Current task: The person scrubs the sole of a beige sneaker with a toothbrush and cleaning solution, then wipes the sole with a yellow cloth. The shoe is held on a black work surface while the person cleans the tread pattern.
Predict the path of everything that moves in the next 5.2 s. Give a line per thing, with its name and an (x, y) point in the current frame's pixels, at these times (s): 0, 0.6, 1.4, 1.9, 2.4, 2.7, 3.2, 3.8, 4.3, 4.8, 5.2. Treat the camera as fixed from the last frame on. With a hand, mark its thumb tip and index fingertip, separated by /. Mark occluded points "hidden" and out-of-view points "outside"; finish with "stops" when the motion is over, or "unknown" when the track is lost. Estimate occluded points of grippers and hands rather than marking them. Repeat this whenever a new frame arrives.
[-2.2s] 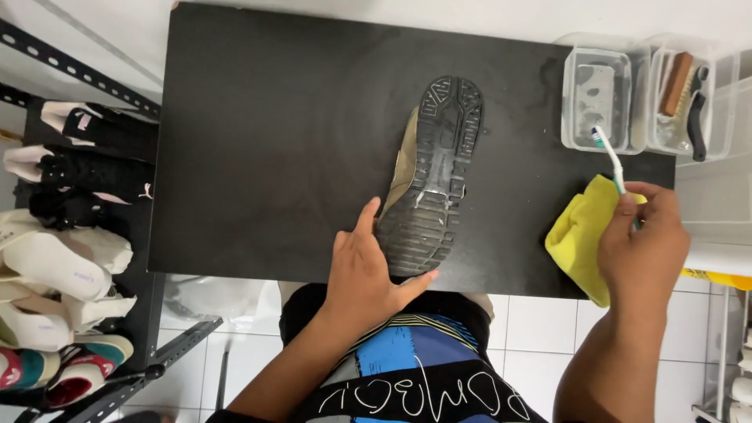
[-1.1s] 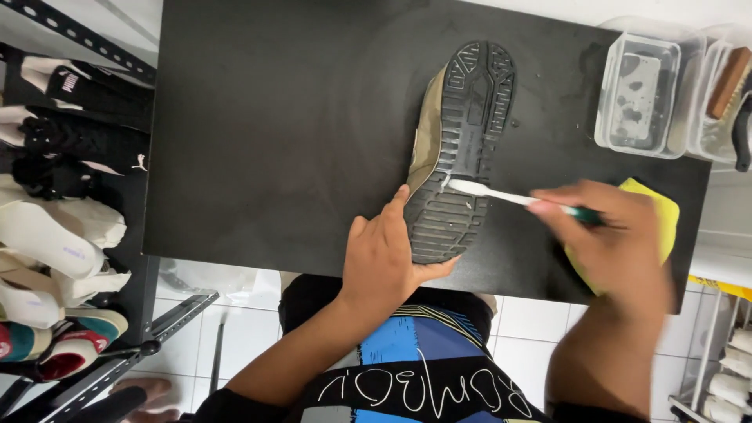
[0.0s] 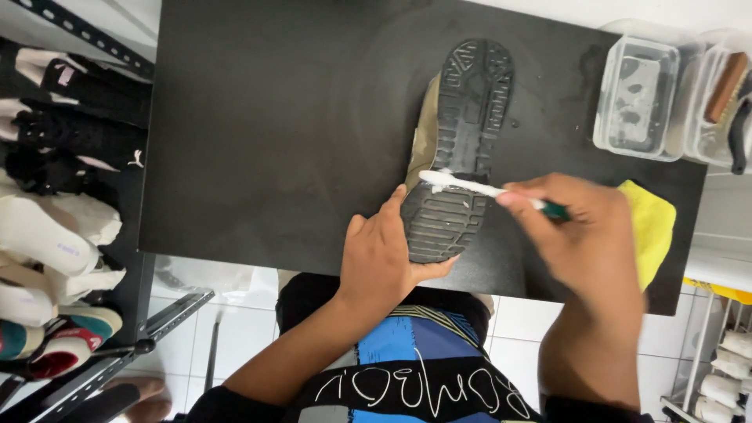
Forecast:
white and green toothbrush: (493, 193) (501, 206) (505, 210) (508, 201) (520, 207) (528, 216) (531, 225) (508, 218) (468, 213) (498, 221) (493, 224)
right hand: (500, 200)/(504, 200) (512, 217)/(511, 213) (520, 220)/(509, 213) (517, 208)/(502, 204) (532, 218)/(517, 208) (539, 225)/(522, 216) (542, 232)/(524, 219) (518, 228)/(504, 217) (477, 219)/(474, 220) (509, 232)/(515, 231) (504, 232)/(512, 237)

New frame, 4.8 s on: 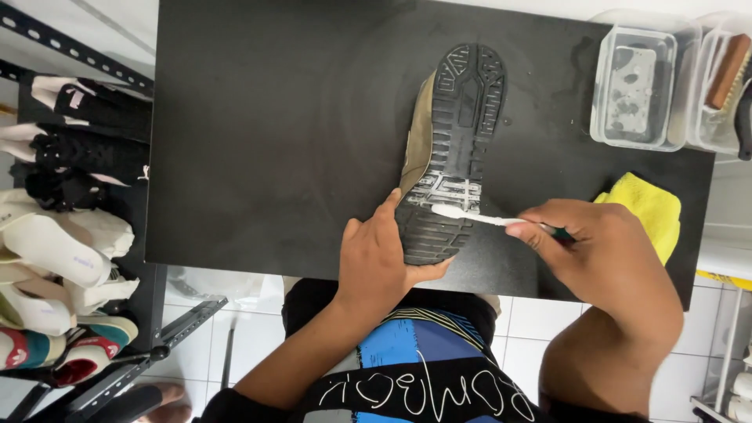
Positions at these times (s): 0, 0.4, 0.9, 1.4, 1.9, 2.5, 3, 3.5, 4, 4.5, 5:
white and green toothbrush: (502, 221) (497, 224) (460, 225) (502, 231) (515, 239) (499, 240) (499, 239) (460, 233) (456, 239) (479, 230) (520, 234)
right hand: (513, 231)/(520, 230) (508, 231)/(517, 236) (470, 230)/(485, 248) (511, 238)/(515, 248) (523, 248)/(524, 249) (510, 252)/(506, 251) (509, 246)/(514, 254) (468, 239)/(471, 243) (470, 247)/(478, 251) (487, 238)/(491, 238) (526, 242)/(528, 247)

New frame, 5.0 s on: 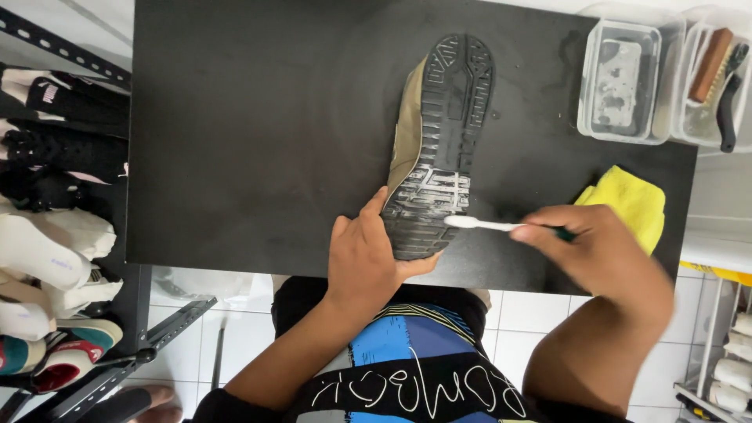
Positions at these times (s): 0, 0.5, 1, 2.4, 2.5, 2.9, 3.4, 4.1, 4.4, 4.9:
white and green toothbrush: (510, 227) (486, 229) (478, 226) (470, 210) (465, 202) (450, 209) (500, 212) (520, 208) (517, 201) (466, 195)
right hand: (516, 235)/(518, 240) (492, 234)/(499, 247) (486, 232)/(491, 242) (481, 220)/(481, 230) (477, 212)/(476, 223) (462, 216)/(471, 214) (509, 226)/(511, 221) (530, 217)/(522, 220) (526, 208)/(522, 214) (470, 204)/(470, 208)

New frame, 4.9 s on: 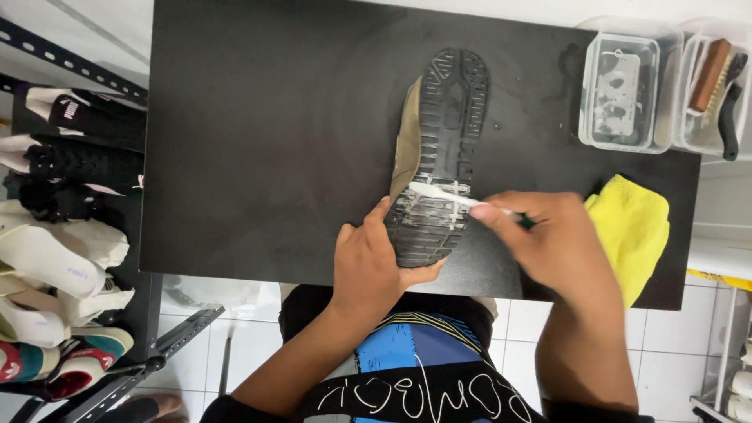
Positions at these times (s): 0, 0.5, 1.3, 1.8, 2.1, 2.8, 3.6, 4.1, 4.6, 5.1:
white and green toothbrush: (471, 202) (494, 203) (517, 206) (480, 208) (502, 204) (463, 213) (444, 221) (513, 234) (479, 239) (497, 238)
right hand: (475, 212)/(475, 215) (500, 211)/(506, 222) (524, 218)/(520, 219) (484, 216)/(487, 219) (508, 211)/(514, 219) (468, 221)/(472, 219) (448, 227)/(471, 247) (520, 243)/(519, 252) (482, 246)/(499, 267) (500, 245)/(506, 251)

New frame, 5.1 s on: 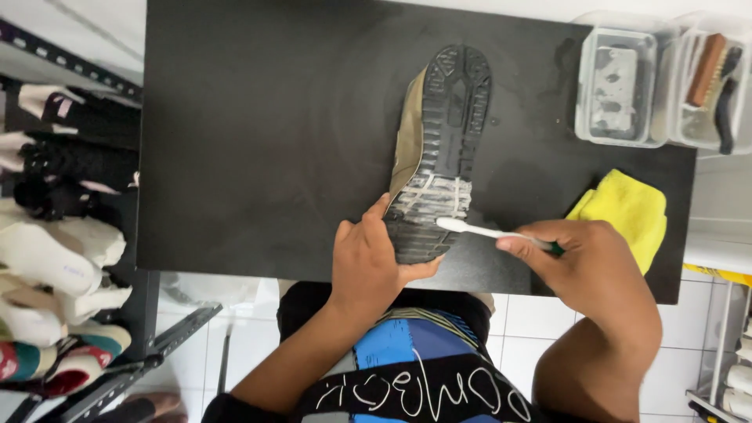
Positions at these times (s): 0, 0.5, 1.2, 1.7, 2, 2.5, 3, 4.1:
white and green toothbrush: (499, 235) (442, 232) (440, 233) (502, 235) (496, 232) (497, 231) (465, 239) (468, 238)
left hand: (451, 262)/(381, 205) (445, 261)/(382, 203) (451, 262)/(382, 210) (449, 256)/(380, 199) (450, 257)/(379, 194) (448, 258)/(377, 195) (450, 259)/(375, 195) (433, 248)/(378, 197)
right hand: (502, 241)/(508, 248) (452, 239)/(476, 259) (448, 242)/(463, 242) (507, 242)/(509, 249) (499, 243)/(501, 245) (500, 240)/(506, 242) (468, 246)/(477, 251) (465, 245)/(469, 240)

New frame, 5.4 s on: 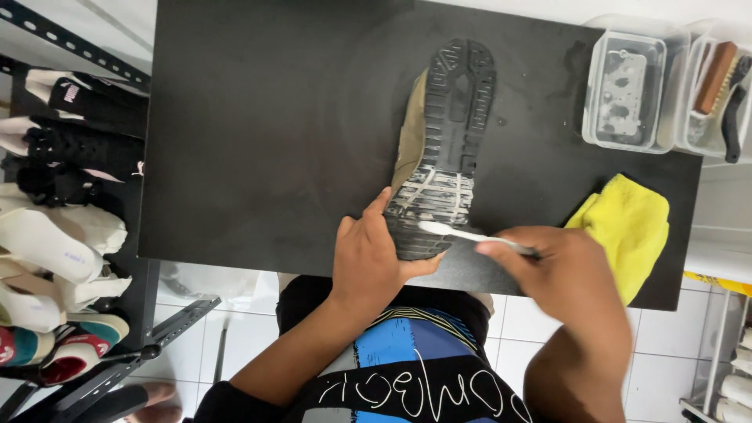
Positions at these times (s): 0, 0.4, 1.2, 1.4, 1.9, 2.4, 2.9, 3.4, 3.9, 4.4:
white and green toothbrush: (479, 237) (509, 240) (462, 238) (486, 240) (466, 239) (450, 237) (476, 239) (506, 232) stops
left hand: (450, 257)/(381, 196) (454, 256)/(385, 202) (450, 260)/(383, 200) (452, 258)/(383, 200) (450, 262)/(385, 210) (451, 260)/(382, 201) stops
right hand: (483, 245)/(494, 259) (512, 249)/(518, 256) (471, 247)/(481, 255) (488, 249)/(501, 260) (468, 246)/(494, 263) (452, 243)/(468, 258) (478, 247)/(490, 260) (509, 244)/(513, 247) stops

